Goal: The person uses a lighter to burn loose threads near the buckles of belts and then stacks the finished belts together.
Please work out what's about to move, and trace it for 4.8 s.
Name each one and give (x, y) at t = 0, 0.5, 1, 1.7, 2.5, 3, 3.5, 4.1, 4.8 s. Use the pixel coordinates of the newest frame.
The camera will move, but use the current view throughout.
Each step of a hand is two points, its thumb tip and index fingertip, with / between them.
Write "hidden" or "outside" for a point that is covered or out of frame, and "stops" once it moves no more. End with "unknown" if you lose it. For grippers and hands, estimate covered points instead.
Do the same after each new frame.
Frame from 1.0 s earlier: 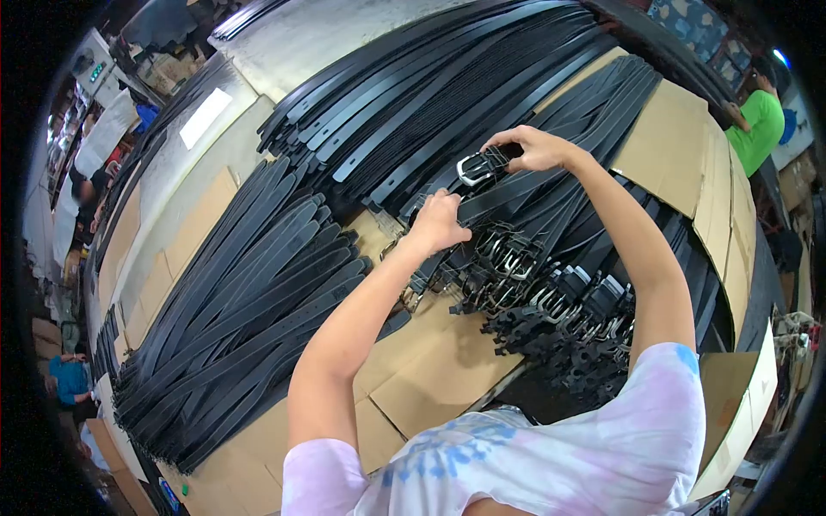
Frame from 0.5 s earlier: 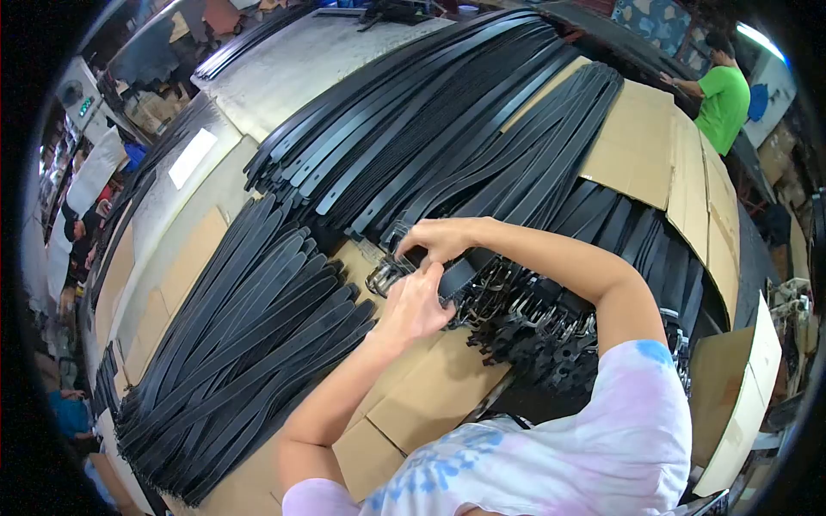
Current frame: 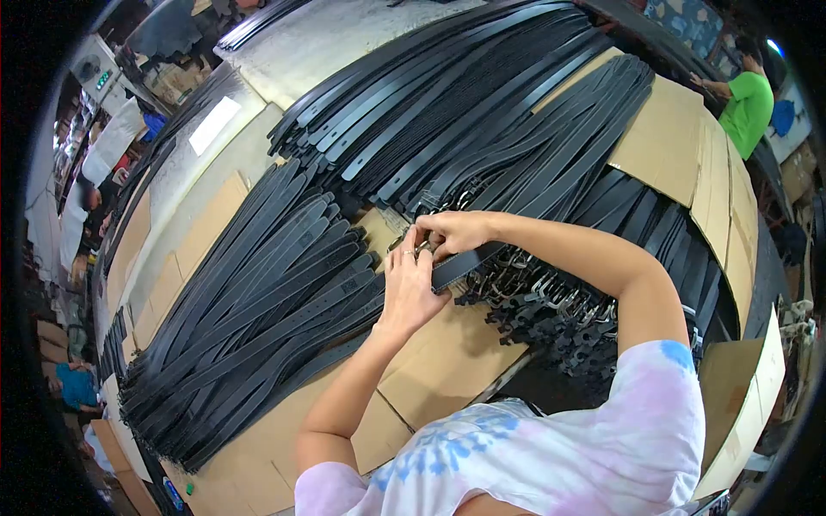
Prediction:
bunch of black buckled belts: (536, 209) (531, 199) (461, 313) (298, 441) (314, 440) (344, 414) (363, 391) stops
black belt with metal buckle: hidden hidden hidden hidden hidden hidden (482, 174) (529, 145) (510, 146)
left hand: (442, 287)/(427, 258) (432, 310)/(423, 284) (335, 457)/(321, 425) (229, 508)/(225, 498) (240, 499)/(221, 485) (235, 496)/(218, 479) (298, 412)/(298, 403) (452, 208)/(430, 183) (417, 223)/(408, 197)
right hand: (432, 260)/(418, 244) (447, 286)/(443, 269) (469, 284)/(448, 279) (428, 273)/(415, 250) (427, 315)/(423, 311) (418, 327)/(426, 314) (443, 365)/(441, 364) stops

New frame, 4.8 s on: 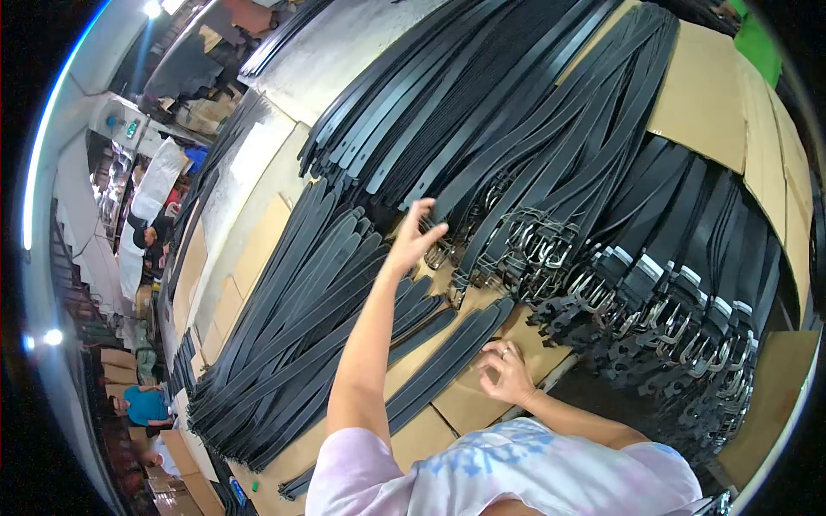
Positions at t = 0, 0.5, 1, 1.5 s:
black belt with metal buckle: (523, 134) (520, 133) (512, 94) (509, 79)
left hand: (446, 228)/(433, 202) (441, 206)/(426, 187) (488, 177)/(469, 157) (478, 174)/(468, 156)

